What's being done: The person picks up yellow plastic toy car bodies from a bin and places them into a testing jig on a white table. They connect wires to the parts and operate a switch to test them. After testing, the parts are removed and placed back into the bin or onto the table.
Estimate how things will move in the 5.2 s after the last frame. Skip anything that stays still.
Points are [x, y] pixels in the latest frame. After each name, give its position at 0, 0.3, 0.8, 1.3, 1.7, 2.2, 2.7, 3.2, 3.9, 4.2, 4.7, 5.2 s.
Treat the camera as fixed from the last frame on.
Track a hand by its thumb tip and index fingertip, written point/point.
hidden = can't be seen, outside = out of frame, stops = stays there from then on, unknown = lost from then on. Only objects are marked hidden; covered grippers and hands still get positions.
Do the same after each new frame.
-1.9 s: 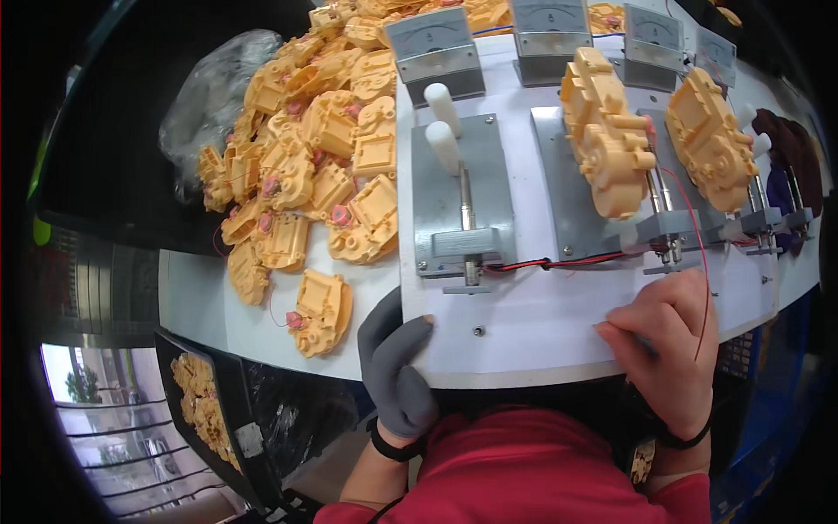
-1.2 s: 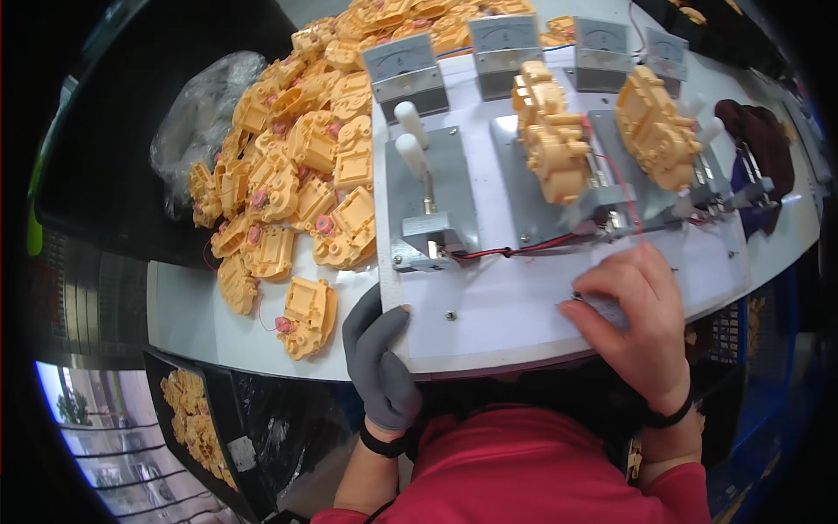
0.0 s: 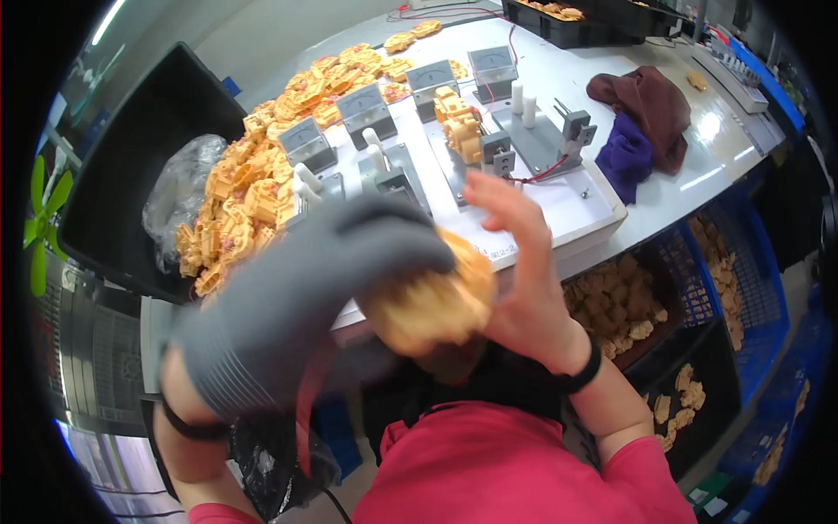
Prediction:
yellow plastic toy body: [429, 296] [643, 315] [687, 390] hidden hidden hidden hidden hidden hidden hidden hidden hidden
left hand: [404, 335]/[441, 257] [459, 385]/[485, 327] [318, 335]/[312, 306] [316, 334]/[308, 302] [313, 349]/[307, 318] [313, 352]/[308, 328] [336, 337]/[322, 298] [337, 335]/[322, 297] [335, 333]/[320, 295] [335, 331]/[319, 294] [336, 331]/[320, 294] [289, 331]/[263, 288]
right hand: [435, 297]/[470, 204] [634, 335]/[650, 308] [684, 398]/[694, 395] [545, 234]/[537, 217] [531, 239]/[530, 229] [535, 246]/[532, 229] [587, 238]/[581, 223] [566, 236]/[559, 223] [564, 235]/[560, 222] [562, 229]/[562, 219] [556, 217]/[557, 215] [529, 210]/[543, 158]

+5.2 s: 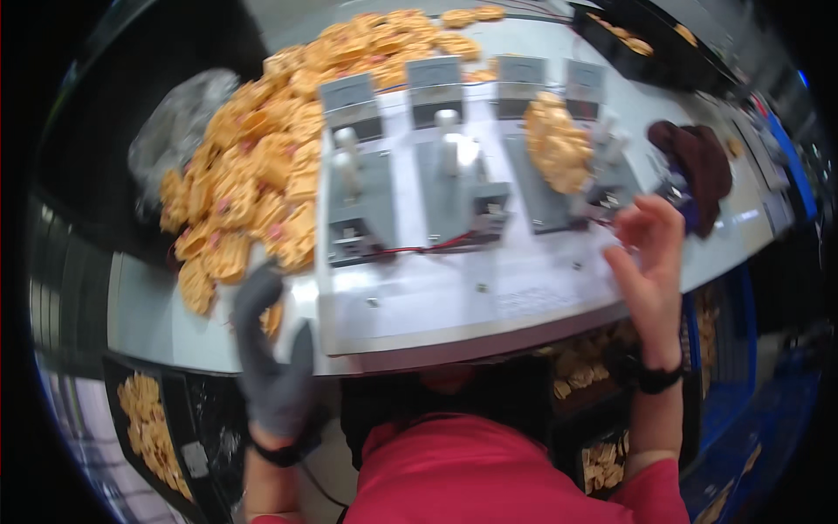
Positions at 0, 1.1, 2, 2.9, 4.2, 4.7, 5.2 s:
yellow plastic toy body: [558, 143] [141, 295] hidden hidden hidden hidden hidden
yellow plastic toy body: [271, 317] [271, 317] [260, 307] [241, 309] [308, 168] [326, 129] [358, 150]
left hand: [307, 325]/[285, 268] [147, 317]/[131, 288] [256, 335]/[232, 307] [202, 317]/[249, 288] [284, 165]/[296, 150] [351, 142]/[322, 99] [352, 186]/[355, 137]
right hand: [604, 252]/[633, 205] [629, 226]/[633, 197] [635, 217]/[649, 177] [398, 279]/[408, 201] [368, 299]/[368, 251] [370, 299]/[368, 251] [368, 288]/[379, 233]

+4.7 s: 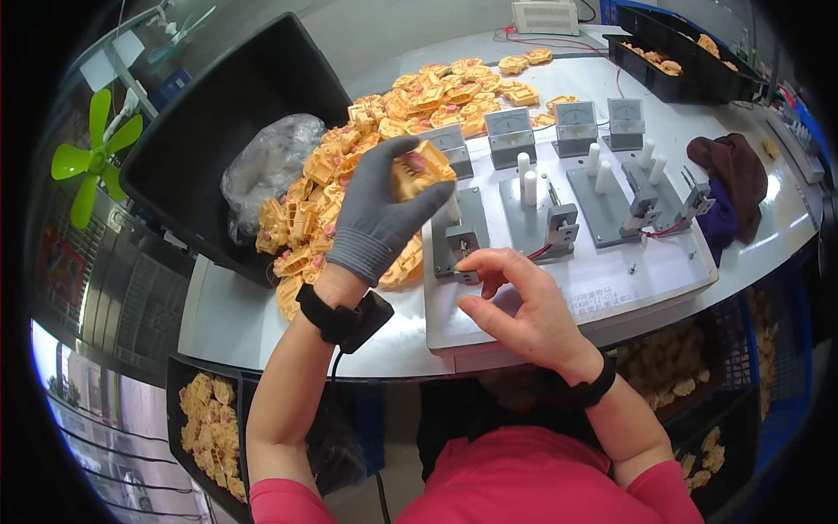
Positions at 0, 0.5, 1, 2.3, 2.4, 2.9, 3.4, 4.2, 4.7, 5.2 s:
yellow plastic toy body: [422, 174] [449, 191] [449, 203] stops
yellow plastic toy body: [403, 263] [403, 263] [403, 263] [403, 263] [407, 256] [352, 276] [338, 248] [408, 173] [507, 151] [528, 182]
left hand: [443, 184]/[413, 149] [445, 220]/[443, 181] [383, 339]/[373, 314] [408, 293]/[388, 236] [404, 283]/[393, 234] [318, 270]/[363, 268] [270, 239]/[363, 224] [395, 221]/[391, 152] [510, 172]/[494, 124] [497, 208]/[527, 166]
right hand: [465, 307]/[463, 268] [464, 297]/[471, 254] [476, 305]/[479, 300] [485, 302]/[488, 296] [482, 303]/[483, 297] [505, 310]/[501, 280] [563, 254]/[571, 217] [551, 272]/[561, 250] stops

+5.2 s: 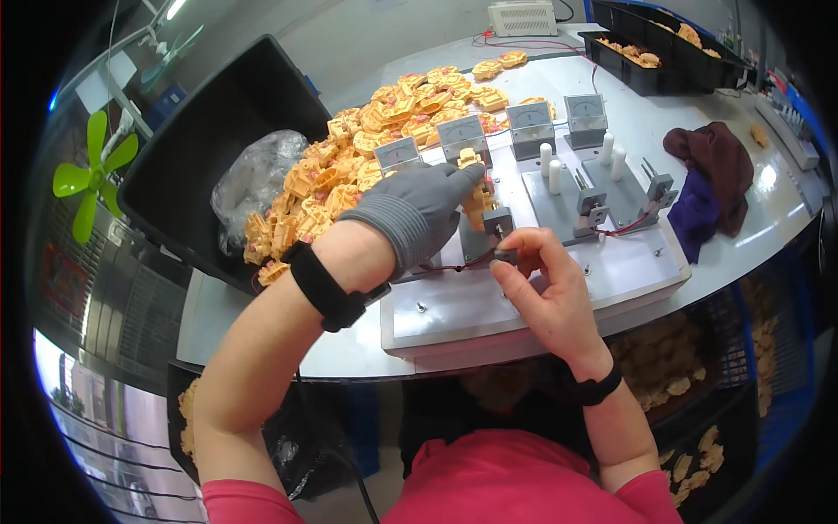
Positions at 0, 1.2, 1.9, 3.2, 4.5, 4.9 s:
yellow plastic toy body: [276, 304] [276, 304] [276, 304] [276, 304] [310, 321] [304, 311]
left hand: [445, 214]/[476, 171] [381, 326]/[373, 312] [381, 324]/[374, 311] [369, 334]/[363, 318] [278, 345]/[312, 320] [278, 325]/[310, 300]
right hand: [494, 273]/[504, 248] [566, 282]/[566, 281] [565, 277]/[567, 278] [533, 292]/[532, 284] [617, 250]/[624, 218] [624, 222]/[630, 189]

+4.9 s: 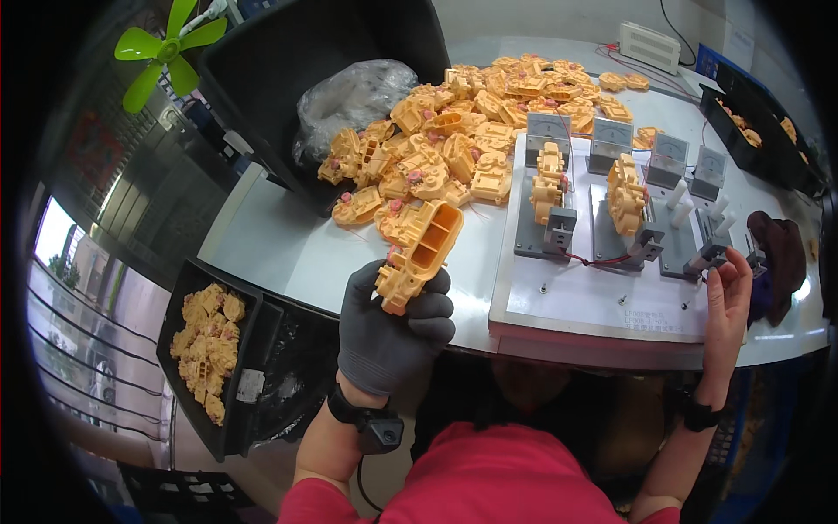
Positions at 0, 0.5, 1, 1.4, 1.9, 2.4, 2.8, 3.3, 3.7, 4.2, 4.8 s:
yellow plastic toy body: [419, 254] [403, 253] [400, 237] [470, 190] [632, 113] [692, 187] [688, 210] stops
left hand: [376, 260]/[429, 244] [376, 260]/[410, 251] [369, 252]/[404, 233] [413, 162]/[452, 196] [615, 117]/[629, 95] [710, 208]/[682, 166] [670, 220]/[684, 209] [413, 278]/[419, 258] [408, 279]/[406, 269] [421, 271]/[417, 261] [425, 266]/[420, 258]
right hand: [716, 274]/[726, 248] [713, 273]/[724, 242] [711, 275]/[718, 247] [704, 281]/[710, 274] [689, 284]/[705, 271] [692, 287]/[706, 272] [692, 282]/[706, 265] [679, 301]/[686, 300] [684, 304]/[687, 301] [703, 284]/[697, 292] [706, 276]/[699, 284]

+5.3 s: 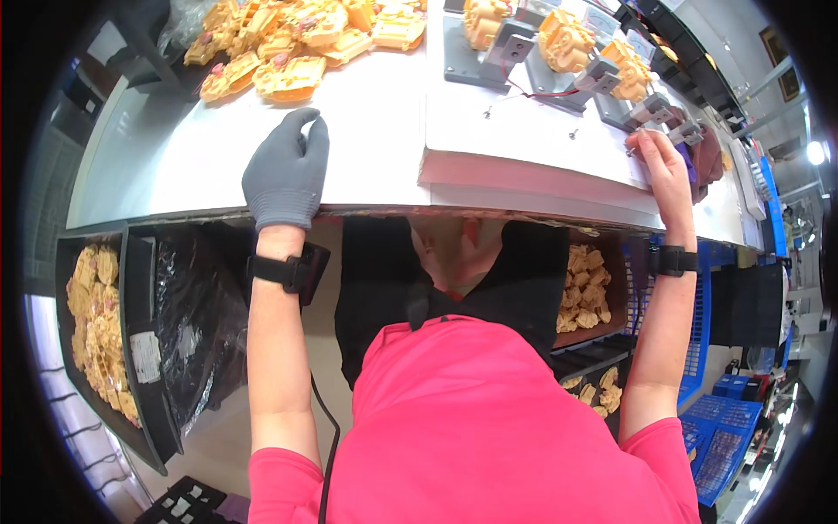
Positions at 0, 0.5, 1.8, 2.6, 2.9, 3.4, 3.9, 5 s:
left hand: [320, 125]/[312, 119] [320, 126]/[313, 123] [285, 133]/[276, 127] [289, 145]/[280, 140] [256, 174]/[254, 162] [274, 164]/[273, 151] [283, 157]/[281, 143] [287, 157]/[284, 143]
right hand: [644, 135]/[632, 143] [645, 137]/[633, 146] [610, 137]/[610, 140] [624, 178]/[633, 165] [633, 172]/[632, 165] [624, 177]/[631, 165] [625, 171]/[630, 165] [622, 170]/[631, 167]

